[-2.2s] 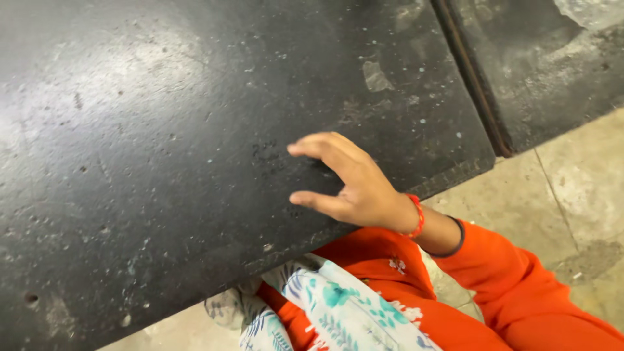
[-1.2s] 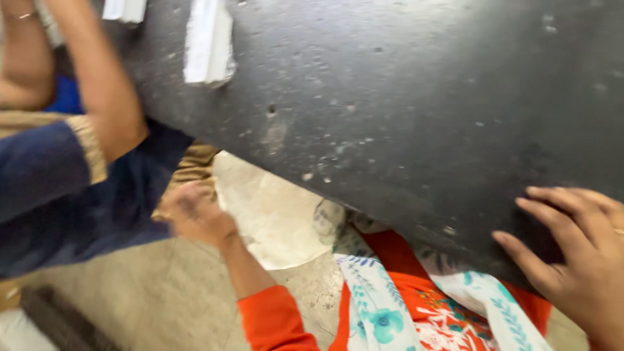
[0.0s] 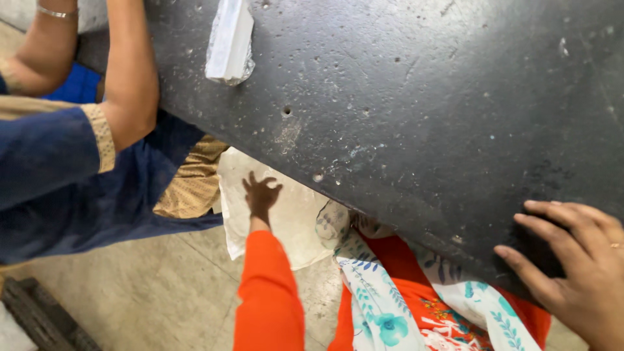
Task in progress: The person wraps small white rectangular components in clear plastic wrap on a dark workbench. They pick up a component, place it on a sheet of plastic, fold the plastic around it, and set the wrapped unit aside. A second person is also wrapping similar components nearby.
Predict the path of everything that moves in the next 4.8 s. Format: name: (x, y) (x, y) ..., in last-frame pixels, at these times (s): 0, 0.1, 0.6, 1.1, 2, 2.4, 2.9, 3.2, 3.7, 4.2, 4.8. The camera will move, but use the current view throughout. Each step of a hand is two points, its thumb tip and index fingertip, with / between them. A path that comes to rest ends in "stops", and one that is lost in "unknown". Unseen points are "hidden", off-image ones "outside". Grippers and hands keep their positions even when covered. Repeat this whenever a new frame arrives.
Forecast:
clear plastic bag: hidden hidden (270, 209) (514, 118) (594, 109) stops
left hand: (288, 178)/(278, 169) (299, 188)/(284, 176) (255, 203)/(248, 179) (524, 83)/(570, 9) (409, 111)/outside (417, 168)/(591, 88) (531, 159)/(459, 165) (531, 150)/(454, 159) (465, 44)/(573, 76) (420, 18)/(563, 16) (409, 18)/outside
right hand: (505, 247)/(525, 217) (504, 246)/(523, 220) (494, 248)/(510, 214) (577, 106)/(619, 51) (575, 122)/outside (497, 187)/(525, 151) (466, 203)/(462, 167) (464, 206)/(461, 171) (471, 185)/(474, 168) (479, 179)/(476, 151) (505, 164)/(569, 97)

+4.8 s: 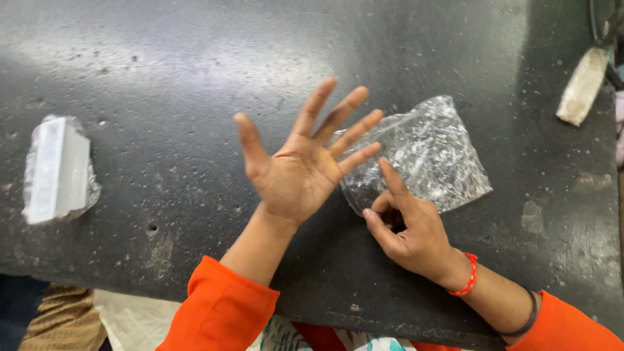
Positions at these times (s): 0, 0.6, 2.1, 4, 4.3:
clear plastic bag: (417, 159) (417, 159) (417, 159) (417, 159) (378, 168)
left hand: (237, 123)/(331, 82) (268, 85)/(354, 62) (305, 115)/(370, 115) unknown
right hand: (369, 215)/(387, 155) (396, 178)/(427, 130) (371, 211)/(370, 185) unknown

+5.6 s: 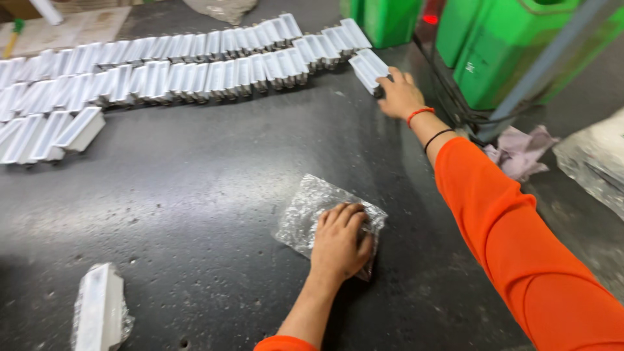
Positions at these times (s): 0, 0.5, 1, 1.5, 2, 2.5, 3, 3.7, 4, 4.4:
clear plastic bag: (324, 220) (321, 219) (322, 221) (325, 238) (396, 241) (376, 249) (344, 247) (333, 264) (328, 268) (337, 275)
white rectangular component: (365, 74) (373, 102) (403, 194) (398, 273) (398, 250) (361, 244) (321, 226) (316, 223) (319, 231) (329, 268)
white rectangular component: (376, 66) (386, 96) (416, 181) (408, 193) stops
left hand: (367, 234)/(364, 213) (369, 231)/(365, 211) (367, 231)/(362, 209) (352, 228)/(355, 214) (367, 284)/(354, 262) (359, 310)/(354, 307) (343, 307)/(336, 314) (322, 297)/(298, 268) (310, 277)/(303, 262) (337, 279)/(318, 262)
right hand: (367, 99)/(361, 66) (374, 123)/(382, 113) (451, 225)/(444, 216) (433, 307)/(428, 290) (397, 293)/(411, 285) (371, 298)/(364, 280) (326, 287)/(315, 263) (401, 251)/(388, 215) (369, 239)/(353, 231) (358, 262)/(351, 248)

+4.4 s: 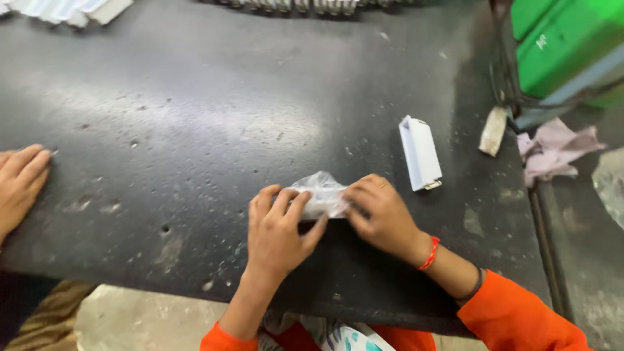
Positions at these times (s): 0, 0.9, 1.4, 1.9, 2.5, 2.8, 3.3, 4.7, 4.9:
clear plastic bag: (319, 195) (316, 212) (318, 211) (321, 223) (338, 212) (285, 184) (86, 191) (114, 195) (114, 195)
white rectangular component: (317, 202) (316, 215) (317, 212) (320, 226) (337, 212) (285, 184) (88, 194) (109, 196) (109, 196)
left hand: (321, 214)/(308, 192) (318, 230)/(313, 216) (306, 209)/(294, 187) (327, 236)/(315, 221) (320, 222)/(321, 206) (263, 199)/(254, 188) (74, 198)/(65, 200) unknown
right hand: (346, 205)/(344, 191) (337, 234)/(326, 218) (326, 213)/(330, 191) (340, 238)/(329, 227) (350, 214)/(341, 195) (352, 197)/(353, 169) (341, 201)/(342, 188) (339, 217)/(343, 206) (337, 217)/(340, 207)

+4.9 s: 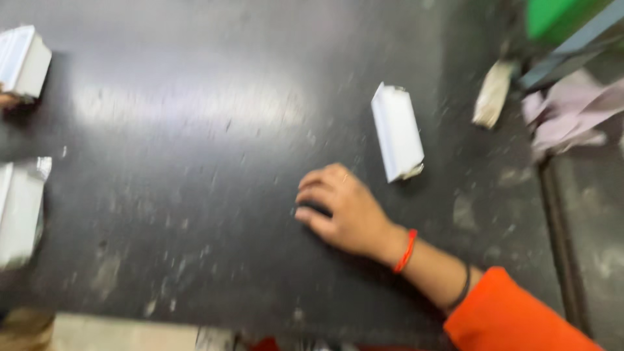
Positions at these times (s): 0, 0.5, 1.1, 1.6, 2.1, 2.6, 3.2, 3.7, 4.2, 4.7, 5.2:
clear plastic bag: hidden hidden hidden hidden hidden (88, 334) (261, 180) (278, 174) (255, 126) (198, 101) (170, 80)
right hand: (302, 215)/(305, 203) (304, 213)/(305, 200) (306, 212)/(308, 199) (334, 196)/(337, 188) (336, 198)/(339, 188) (323, 205)/(322, 189) (323, 174)/(326, 185) (336, 168)/(335, 160) (344, 160)/(348, 130) stops

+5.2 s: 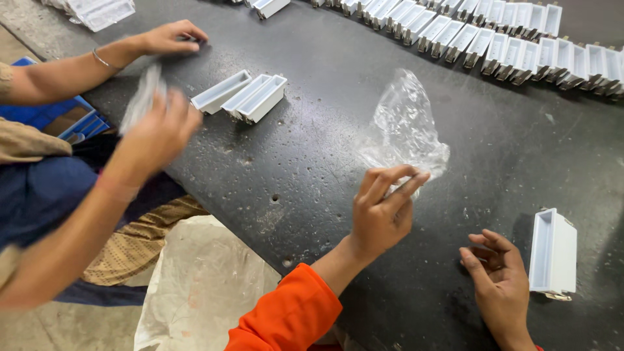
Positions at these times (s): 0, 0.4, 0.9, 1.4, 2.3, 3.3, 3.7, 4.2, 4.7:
white rectangular component: (554, 253) (554, 253) (554, 253) (554, 253) (554, 253) (581, 313) (454, 329) (457, 321) (485, 308)
clear plastic bag: (408, 132) (446, 190) (441, 220) (432, 244) (414, 231) (405, 220) (407, 234) (453, 238) (501, 285)
left hand: (406, 188)/(427, 172) (439, 240)/(465, 234) (457, 323)/(467, 331) (418, 225)/(419, 189) (418, 220)/(429, 195) (418, 263)/(442, 246) (443, 266)/(455, 246) (444, 298)/(458, 293) (427, 319)/(431, 284)
right hand: (469, 254)/(483, 230) (457, 274)/(456, 256) (385, 211)/(441, 175) (430, 287)/(447, 247) (429, 312)/(432, 297) outside/(602, 324) outside/(452, 338) outside/(452, 335) outside/(460, 346)

